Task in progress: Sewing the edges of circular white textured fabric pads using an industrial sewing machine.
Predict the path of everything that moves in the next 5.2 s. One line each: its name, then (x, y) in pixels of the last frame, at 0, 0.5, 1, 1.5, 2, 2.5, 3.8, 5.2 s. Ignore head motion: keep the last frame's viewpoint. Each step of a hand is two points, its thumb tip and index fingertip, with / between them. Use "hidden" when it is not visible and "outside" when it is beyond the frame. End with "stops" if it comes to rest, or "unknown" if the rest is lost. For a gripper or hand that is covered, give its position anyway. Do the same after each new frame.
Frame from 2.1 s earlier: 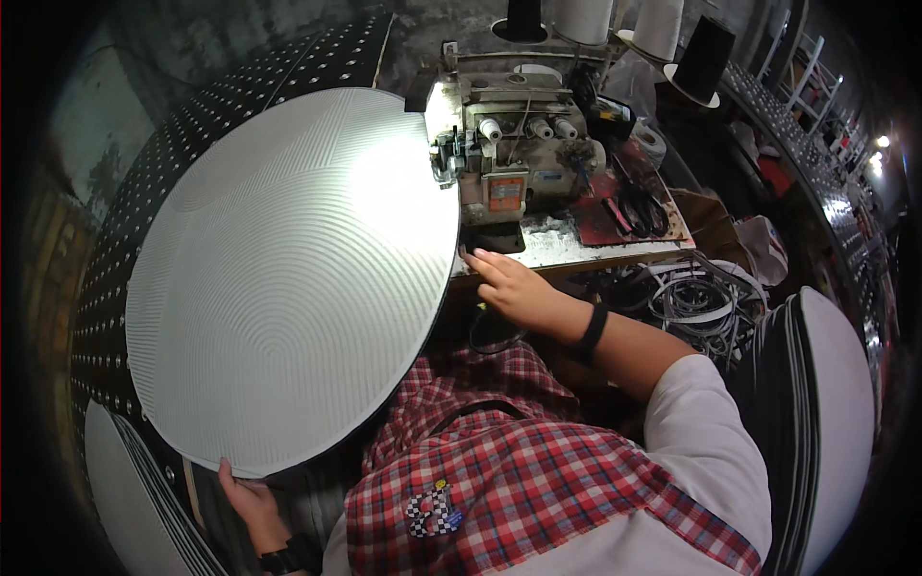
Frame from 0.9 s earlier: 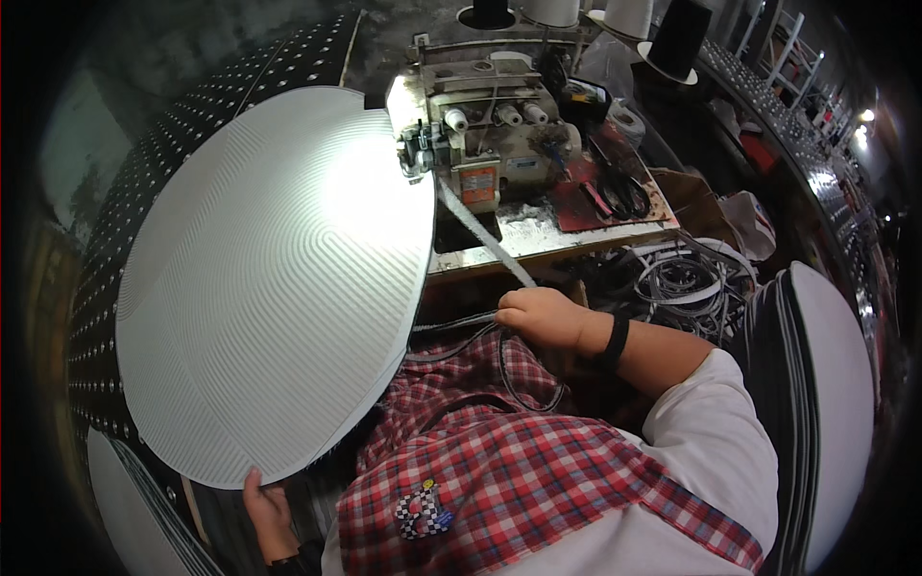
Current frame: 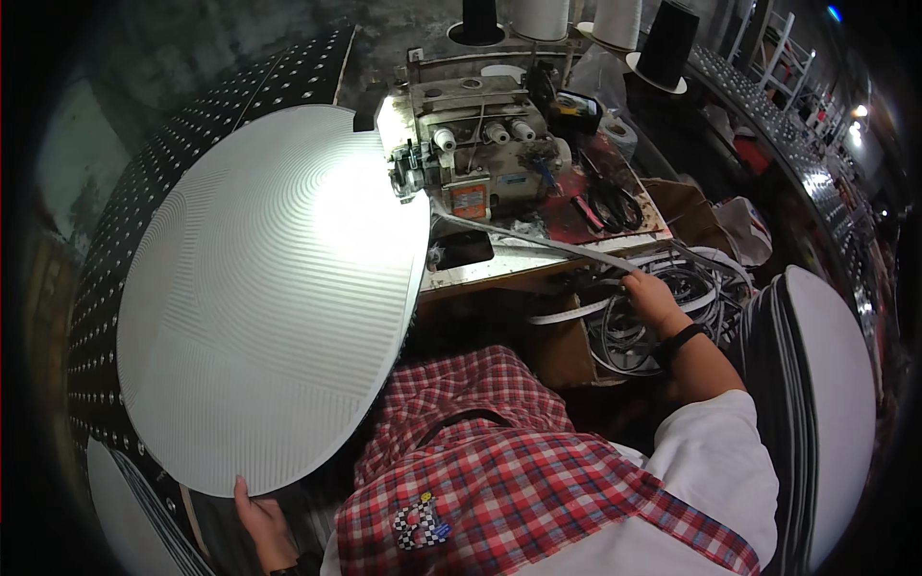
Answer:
round white textured fabric pad: (274, 298) (271, 293) (271, 290) (274, 291) (270, 291) (267, 292) (264, 266) (237, 220)
long gray fabric edge strip: (583, 253) (583, 241) (573, 256) (553, 278) (532, 261) (542, 253) (628, 298) hidden
left hand: (236, 478)/(241, 463) (239, 472)/(244, 455) (234, 476)/(239, 462) (274, 471)/(285, 456) (258, 464)/(263, 450) (316, 426)/(332, 432) (375, 280)/(383, 286) (346, 194)/(346, 187)
right hand: (634, 293)/(628, 286) (665, 274)/(662, 272) (668, 293)/(667, 295) (652, 305)/(656, 308) (565, 275)/(563, 252) (590, 285)/(576, 265) (646, 286)/(650, 272) (375, 178)/(358, 209)

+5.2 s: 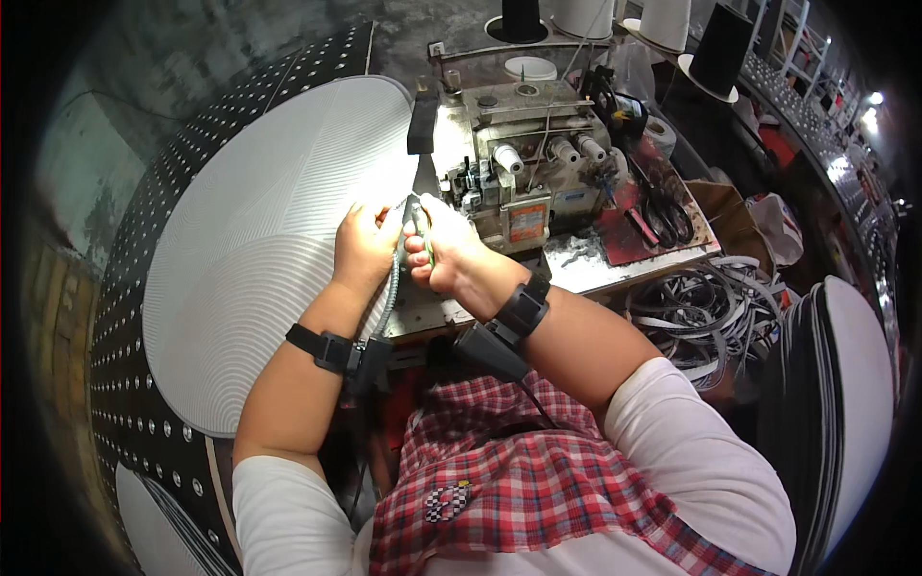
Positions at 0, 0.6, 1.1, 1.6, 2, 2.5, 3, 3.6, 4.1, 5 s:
round white textured fabric pad: (274, 248) (277, 249) (275, 247) (261, 245) (239, 263) (374, 281) (862, 276) (866, 405) (861, 418) (861, 418)
round white textured fabric pad: (151, 533) (151, 533) (151, 533) (151, 533) (151, 533) outside hidden hidden hidden (270, 348)
small dark thread snips: (421, 230) (419, 217) (414, 216) (393, 205) (342, 261) outside hidden hidden (594, 341) (421, 307)
left hand: (395, 214)/(394, 205) (398, 217)/(396, 211) (395, 212)/(395, 207) (360, 208)/(370, 194) (266, 286)/(281, 258) (175, 494)/(163, 495) (231, 407)/(220, 383) (379, 387)/(376, 359) (183, 377)/(184, 359) (214, 502)/(235, 494)
right hand: (427, 195)/(411, 231) (429, 206)/(422, 222) (418, 199)/(411, 219) (376, 197)/(389, 195) (310, 221)/(312, 239) (299, 49)/outside unknown

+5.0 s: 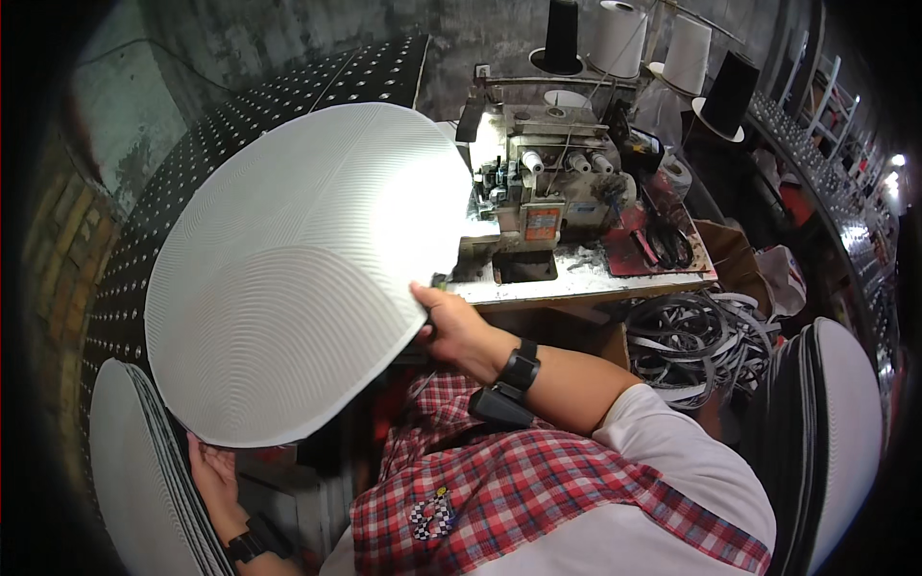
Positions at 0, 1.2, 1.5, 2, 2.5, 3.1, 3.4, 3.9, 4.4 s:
round white textured fabric pad: (305, 266) (274, 309) (264, 331) (337, 298) (332, 298) (331, 288) stops
long gray fabric edge strip: hidden hidden hidden hidden (511, 245) (517, 241) (532, 281) (536, 352) (531, 389)
small dark thread snips: (436, 282) (500, 277) (516, 276) (493, 308) (539, 266) (528, 262) (555, 315) (556, 385) (555, 409)
left hand: (192, 434)/(214, 434) (201, 445)/(214, 429) (239, 470)/(248, 459) (216, 465)/(224, 453) (242, 473)/(254, 463) (217, 440)/(225, 430) (239, 451)/(245, 438) (234, 452)/(240, 437) (251, 448)/(252, 434)
right hand: (416, 284)/(409, 294) (482, 284)/(485, 293) (490, 278)/(495, 286) (470, 313)/(474, 324) (522, 261)/(525, 268) (512, 261)/(516, 266) (540, 314)/(538, 317) (544, 390)/(547, 394) (548, 419)/(554, 419)

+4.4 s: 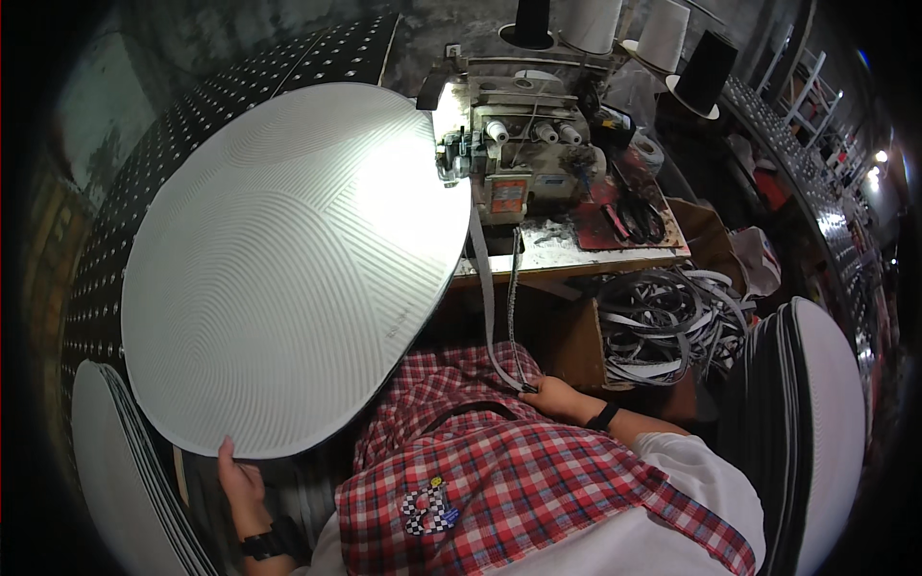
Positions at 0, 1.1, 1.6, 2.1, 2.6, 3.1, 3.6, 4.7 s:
long gray fabric edge strip: (501, 367) (459, 340) (466, 351) (488, 381) (498, 376) (469, 321) (467, 315) (492, 347)
small dark thread snips: (527, 387) hidden (475, 347) (495, 384) (503, 382) hidden hidden (506, 357)
left hand: (222, 440)/(223, 425) (270, 454)/(276, 443) (251, 448)/(259, 431) (261, 467)/(273, 443) (290, 449)/(296, 434) (272, 453)/(279, 437) (242, 451)/(248, 433) (258, 441)/(264, 423)
right hand: (520, 397)/(527, 398) (489, 298)/(484, 289) (479, 342)/(481, 338) (497, 391)/(496, 379) (502, 394)/(497, 375) (507, 309)/(502, 301) (477, 314)/(477, 309) (512, 363)/(499, 349)

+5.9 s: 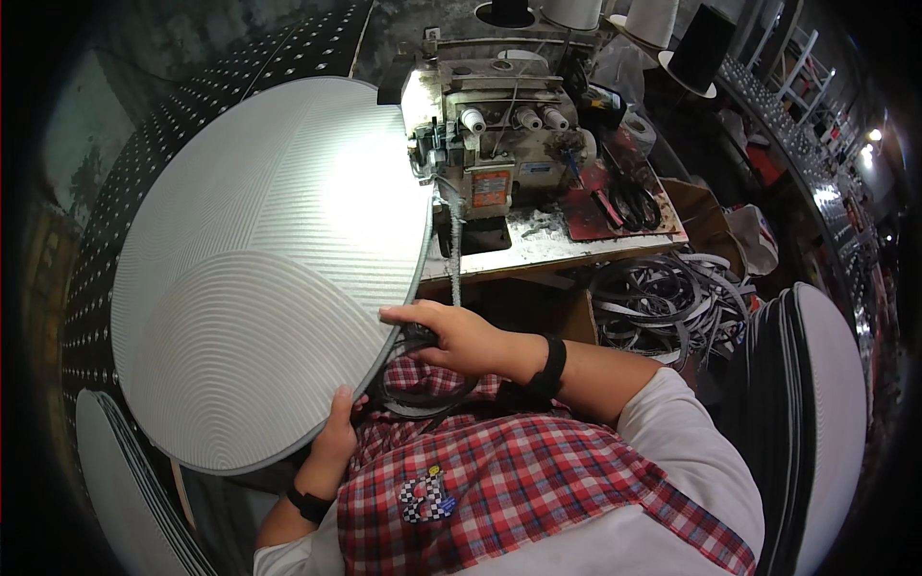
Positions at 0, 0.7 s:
long gray fabric edge strip: (452, 310) (434, 329)
small dark thread snips: (418, 334) (416, 251)
left hand: (341, 392)/(358, 387) (360, 319)/(369, 312)
right hand: (423, 353)/(386, 308) (411, 272)/(393, 243)

